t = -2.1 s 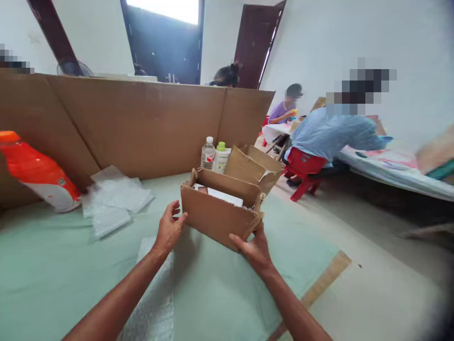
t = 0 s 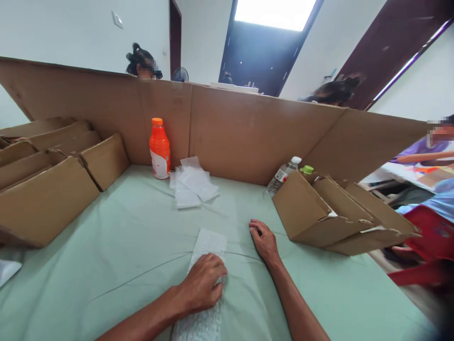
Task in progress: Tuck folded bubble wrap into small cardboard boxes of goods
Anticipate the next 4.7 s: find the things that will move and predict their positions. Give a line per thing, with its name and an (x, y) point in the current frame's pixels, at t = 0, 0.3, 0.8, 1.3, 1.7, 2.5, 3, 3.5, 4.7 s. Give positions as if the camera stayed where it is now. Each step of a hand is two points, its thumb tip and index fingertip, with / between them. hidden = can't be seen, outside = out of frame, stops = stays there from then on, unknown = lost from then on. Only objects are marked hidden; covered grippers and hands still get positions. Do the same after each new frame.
bubble wrap strip: (203, 279) (203, 279) (192, 293) (196, 279) (191, 278) (186, 270) (185, 268) (183, 265) (181, 266)
left hand: (219, 288)/(230, 283) (194, 287)/(208, 279) (192, 289)/(205, 280) (170, 314)/(186, 304) (169, 317)/(184, 307) (146, 339)/(176, 308) (164, 298)/(174, 282) (161, 299)/(170, 273) (160, 290)/(167, 272)
right hand: (252, 228)/(247, 226) (250, 228)/(247, 225) (202, 243)/(199, 241) (198, 233)/(195, 227) (207, 319)/(199, 294) (196, 312)/(190, 315) (195, 315)/(188, 302) (190, 318)/(177, 312) (186, 301)/(177, 283)

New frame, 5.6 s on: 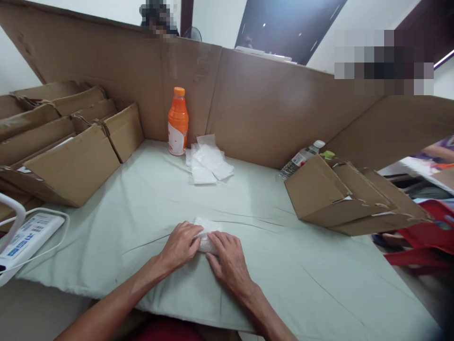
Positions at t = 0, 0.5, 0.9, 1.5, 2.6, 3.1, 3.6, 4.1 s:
bubble wrap strip: (206, 235) (207, 232) (204, 240) (212, 236) hidden hidden hidden (209, 191)
small cardboard box with white carton: (71, 166) (71, 166) (71, 166) (71, 166) (71, 166) (74, 155) (173, 198) (175, 199)
left hand: (196, 238)/(206, 232) (199, 230)/(199, 214) (209, 236)/(210, 231) (212, 249)/(215, 234) (91, 192)/(95, 178) (56, 167)/(70, 164) (119, 225)/(136, 227) (130, 230)/(144, 231)
right hand: (211, 253)/(206, 236) (216, 241)/(211, 235) (209, 242)/(204, 246) (212, 237)/(211, 235) unknown

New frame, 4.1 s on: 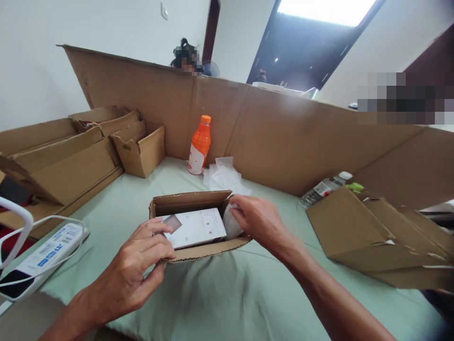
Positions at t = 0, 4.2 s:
small cardboard box with white carton: (197, 225) outside
left hand: (159, 259)/(174, 264) outside
right hand: (236, 208)/(232, 208) outside

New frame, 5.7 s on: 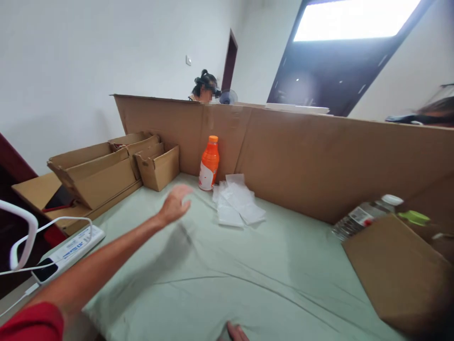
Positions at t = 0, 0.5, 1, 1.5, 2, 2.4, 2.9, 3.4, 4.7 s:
cardboard box with red snack packs: (158, 166) (162, 168) (178, 253) (185, 239) (187, 236) (190, 237) (186, 234) (182, 231) (182, 231)
bubble wrap strip: (245, 205) (245, 205) (245, 205) (245, 205) (245, 205) (244, 206) (256, 257) (261, 294) (252, 331)
left hand: (189, 204)/(195, 194) (157, 169)/(161, 160) (126, 253)/(120, 214) (162, 253)/(157, 229) (167, 252)/(161, 236) (169, 254)/(161, 241) (169, 254)/(162, 237) (169, 324)/(182, 307) outside

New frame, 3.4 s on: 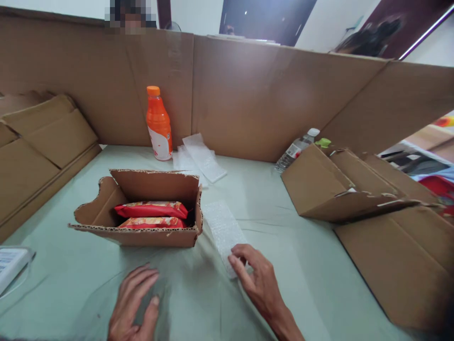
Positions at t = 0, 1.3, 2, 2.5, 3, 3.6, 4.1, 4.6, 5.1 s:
bubble wrap strip: (227, 237) (223, 265) (220, 261) (223, 257) stops
left hand: (150, 296)/(158, 279) (198, 296)/(206, 292) (200, 293)/(208, 277) (203, 278)/(211, 281) (205, 268)/(211, 269) (205, 277)/(212, 265) (202, 278)/(211, 270) stops
right hand: (233, 253)/(234, 258) (236, 285)/(230, 280) (220, 300)/(214, 292) (227, 287)/(222, 279) (236, 287)/(227, 278) (230, 285)/(222, 277) (230, 283)/(224, 277) stops

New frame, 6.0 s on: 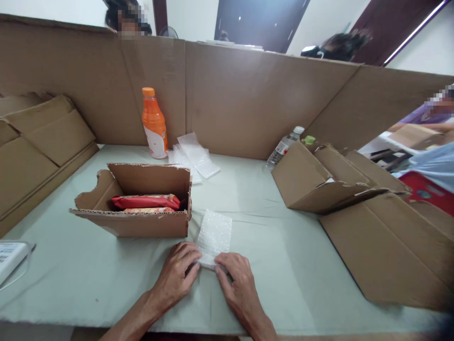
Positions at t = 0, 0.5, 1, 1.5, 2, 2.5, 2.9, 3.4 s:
bubble wrap strip: (214, 239) (210, 237) (206, 258) (200, 271) (201, 279) (223, 212) (137, 180) (139, 184)
left hand: (196, 262)/(203, 259) (201, 250)/(205, 250) (198, 277)/(206, 271) (194, 275)/(199, 261) (194, 276)/(189, 248) (168, 257)/(172, 239) (163, 255)/(170, 244) (136, 249)/(140, 239)
right hand: (221, 266)/(215, 263) (220, 265)/(215, 253) (217, 273)/(209, 273) (214, 278)/(207, 269) (209, 295)/(208, 286) (235, 220)/(234, 205) (157, 178)/(157, 182) (170, 170)/(169, 173)

